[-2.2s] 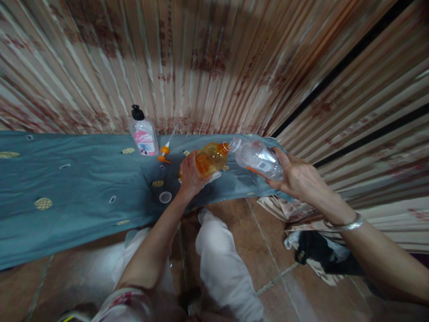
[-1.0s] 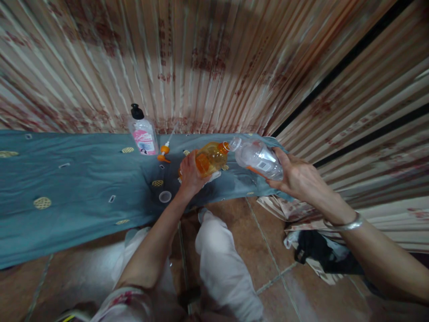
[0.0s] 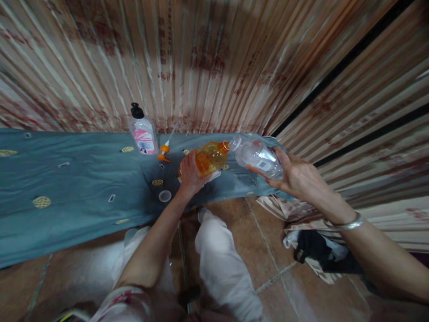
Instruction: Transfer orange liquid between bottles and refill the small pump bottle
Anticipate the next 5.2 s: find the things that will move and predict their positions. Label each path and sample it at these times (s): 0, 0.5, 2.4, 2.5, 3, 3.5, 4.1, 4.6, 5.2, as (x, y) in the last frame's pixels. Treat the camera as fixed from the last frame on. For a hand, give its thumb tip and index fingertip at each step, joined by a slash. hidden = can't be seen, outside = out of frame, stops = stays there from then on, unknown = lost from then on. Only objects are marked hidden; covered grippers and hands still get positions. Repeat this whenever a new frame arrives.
orange translucent bottle: (211, 158) (209, 156) hidden hidden (197, 155) stops
clear plastic bottle with barcode label: (257, 157) (254, 157) (232, 143) (233, 143) (235, 141) (237, 141) stops
right hand: (267, 176)/(272, 147) (261, 176)/(268, 148) (240, 157)/(241, 130) (240, 157)/(241, 130) (245, 156)/(245, 128) (248, 157)/(248, 128) stops

